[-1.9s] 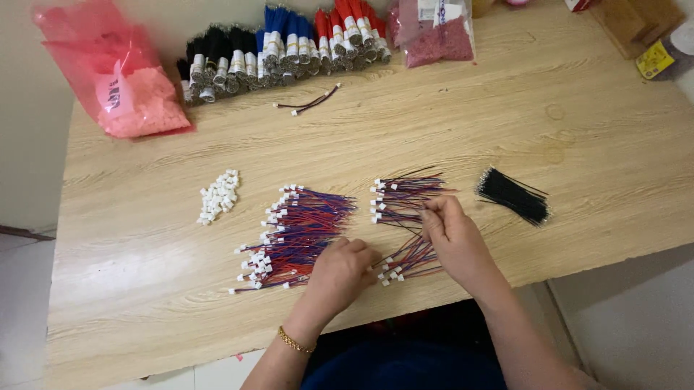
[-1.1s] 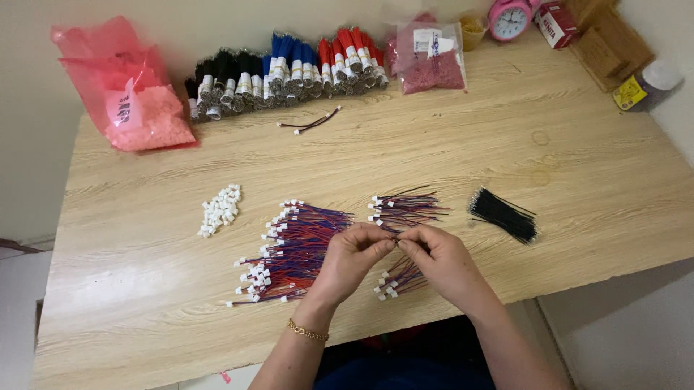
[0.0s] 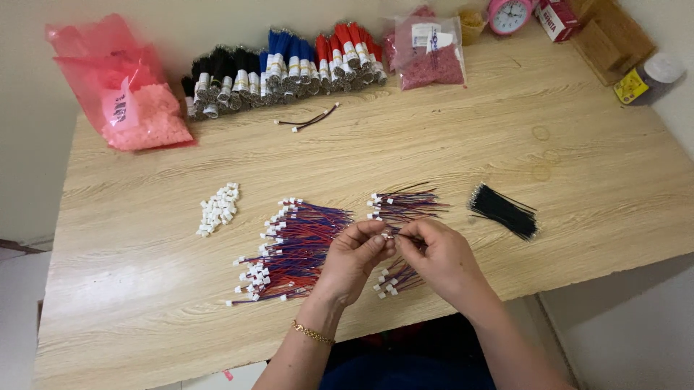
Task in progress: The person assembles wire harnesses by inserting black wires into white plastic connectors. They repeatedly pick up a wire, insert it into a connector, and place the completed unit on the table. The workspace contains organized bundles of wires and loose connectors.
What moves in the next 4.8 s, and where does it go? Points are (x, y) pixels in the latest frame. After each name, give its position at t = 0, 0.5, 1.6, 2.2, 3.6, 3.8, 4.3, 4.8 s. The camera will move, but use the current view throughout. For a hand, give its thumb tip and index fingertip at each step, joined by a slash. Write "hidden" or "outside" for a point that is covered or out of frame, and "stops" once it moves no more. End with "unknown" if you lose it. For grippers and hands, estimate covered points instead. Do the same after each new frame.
red and blue wire harness with white connector: (390, 237) (391, 238) (404, 219) hidden hidden hidden hidden hidden
red and blue wire harness with white connector: hidden hidden hidden (398, 265) (385, 235) (385, 233) (387, 232) (395, 226)
few thin black wires: (398, 234) (399, 234) (423, 207) (405, 235) (393, 232) (392, 231) (394, 227) (402, 220)
left hand: (383, 238)/(383, 225) (384, 242)/(381, 227) (380, 229)/(387, 210) (386, 270)/(383, 268) (375, 226)/(382, 224) (375, 225)/(381, 222) (380, 227)/(386, 226) (389, 218)/(393, 215)
right hand: (398, 239)/(400, 238) (398, 241)/(401, 241) (427, 212)/(422, 207) (408, 241)/(405, 237) (394, 234)/(396, 234) (391, 234)/(394, 234) (392, 234)/(395, 235) (401, 226)/(403, 222)

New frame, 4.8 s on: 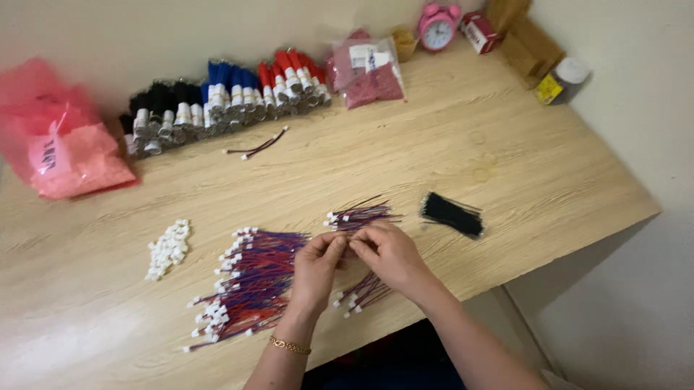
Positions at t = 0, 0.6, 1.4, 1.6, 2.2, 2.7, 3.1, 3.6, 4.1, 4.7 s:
red and blue wire harness with white connector: (349, 245) (374, 239) hidden hidden hidden hidden hidden hidden hidden hidden
red and blue wire harness with white connector: hidden hidden hidden hidden (372, 263) (362, 251) (352, 263) (347, 261) (344, 259) (341, 257)
small bunch of black wires: hidden (430, 205) (464, 173) (471, 173) (462, 191) (430, 207) (364, 250) stops
left hand: (343, 237)/(346, 234) (355, 246)/(358, 239) (371, 278)/(359, 264) (366, 267)/(353, 272) (349, 274)/(349, 267) (347, 256)/(347, 251) (345, 262)/(346, 257) (343, 257)/(346, 258) (339, 254)/(342, 257) (328, 250)/(334, 253)
right hand: (353, 244)/(355, 240) (433, 206)/(436, 201) (466, 176)/(462, 173) (472, 174)/(468, 174) (465, 194)/(458, 190) (429, 215)/(424, 217) (365, 254)/(368, 264) (351, 258)/(352, 259) stops

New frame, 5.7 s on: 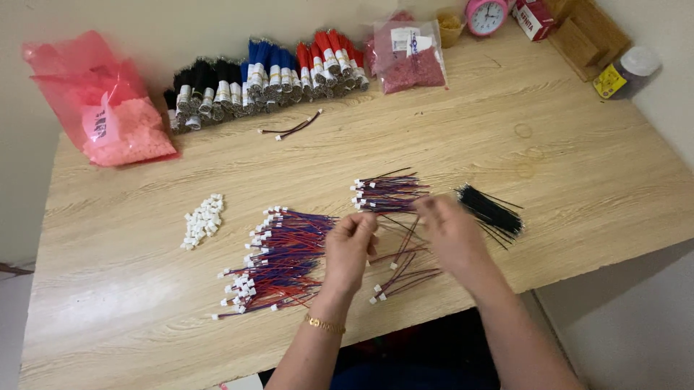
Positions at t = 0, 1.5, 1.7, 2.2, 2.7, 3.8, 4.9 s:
red and blue wire harness with white connector: hidden (378, 243) (378, 243) (378, 241) (378, 239) (379, 241) (389, 217)
small bunch of black wires: (426, 205) (402, 239) (400, 238) (397, 238) (395, 234) (399, 234) (448, 202)
left hand: (371, 218)/(374, 223) (369, 242)/(373, 230) (369, 241)/(374, 230) (369, 241)/(373, 230) (367, 239)/(370, 227) (371, 242)/(373, 237) (394, 256)/(394, 234)
right hand: (417, 211)/(416, 210) (386, 244)/(389, 241) (380, 245)/(386, 242) (386, 242)/(391, 242) (385, 238)/(391, 237) (388, 241)/(388, 241) (439, 206)/(441, 201)

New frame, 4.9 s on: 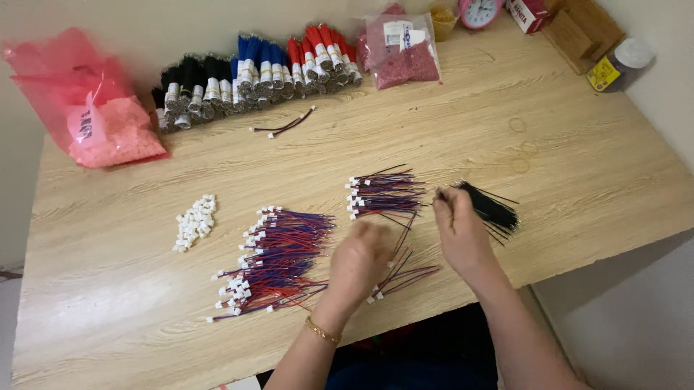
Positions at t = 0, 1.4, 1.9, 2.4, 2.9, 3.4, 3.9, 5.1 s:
red and blue wire harness with white connector: hidden (374, 232) (370, 234) (369, 232) (373, 225) (371, 229) (380, 217) hidden
small bunch of black wires: (444, 198) (402, 232) (389, 235) (382, 232) (386, 223) (389, 224) (426, 197) (396, 244)
left hand: (390, 253)/(390, 231) (360, 227)/(371, 225) (358, 225)/(369, 227) (361, 226)/(372, 227) (368, 220)/(378, 226) (364, 223)/(375, 222) (363, 212)/(364, 207) (376, 255)/(375, 244)
right hand: (435, 202)/(437, 197) (385, 236)/(383, 231) (377, 233)/(378, 229) (376, 236)/(377, 229) (376, 224)/(378, 222) (378, 227)/(377, 226) (422, 199)/(422, 207) (390, 246)/(384, 244)

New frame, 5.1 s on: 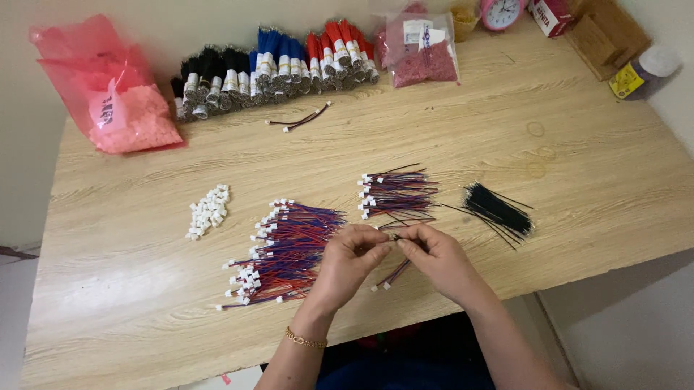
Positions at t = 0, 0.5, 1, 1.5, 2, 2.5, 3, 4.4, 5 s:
red and blue wire harness with white connector: (389, 238) (389, 239) (389, 234) (383, 236) (386, 238) (389, 229) (399, 222) hidden hidden
red and blue wire harness with white connector: hidden hidden hidden hidden hidden hidden (405, 259) (390, 240) (386, 240)
small bunch of black wires: (408, 239) (409, 236) (410, 235) (404, 238) (405, 238) (401, 232) (439, 209) (411, 237) (408, 238)
left hand: (387, 249)/(387, 239) (386, 240)/(387, 236) (386, 238)/(387, 232) (371, 235)/(370, 219) (375, 236)/(374, 221) (384, 231)/(383, 220) (380, 276)/(383, 255) (384, 239)/(388, 235) (376, 238)/(383, 229)
right hand: (401, 241)/(396, 239) (395, 244)/(392, 239) (397, 238)/(400, 235) (392, 241)/(391, 235) (392, 238)/(396, 235) (392, 236)/(395, 230) (434, 212)/(434, 210) (399, 243)/(395, 238) (394, 242)/(395, 240)

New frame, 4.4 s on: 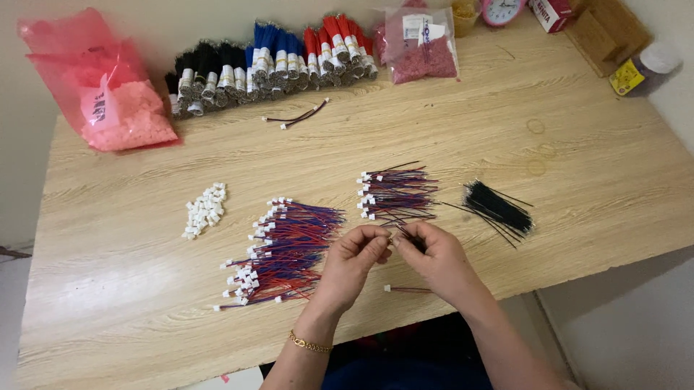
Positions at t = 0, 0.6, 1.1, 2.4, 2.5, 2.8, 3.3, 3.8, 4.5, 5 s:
red and blue wire harness with white connector: (409, 289) (409, 289) (409, 289) (387, 245) (386, 245) (388, 245) (386, 241) (388, 238) (396, 231) (400, 217)
small bunch of black wires: (411, 237) (408, 238) (404, 236) (402, 244) (402, 244) (409, 240) (412, 240) (413, 236) (413, 230) (415, 215)
left hand: (384, 240)/(388, 235) (376, 238)/(383, 229) (382, 238)/(388, 230) (384, 243)/(385, 236) (382, 241)/(385, 236) (381, 241)/(384, 238) (375, 239)/(381, 229) (376, 239)/(382, 228) (387, 231)/(393, 223) (393, 221)/(404, 214)
right hand: (399, 243)/(395, 238) (394, 243)/(395, 240) (393, 241)/(395, 236) (400, 247)/(398, 243) (400, 251)/(397, 246) (399, 245)/(397, 243) (395, 244)/(396, 245) (395, 240)/(399, 241) (401, 235)/(400, 237) (405, 218)/(410, 226)

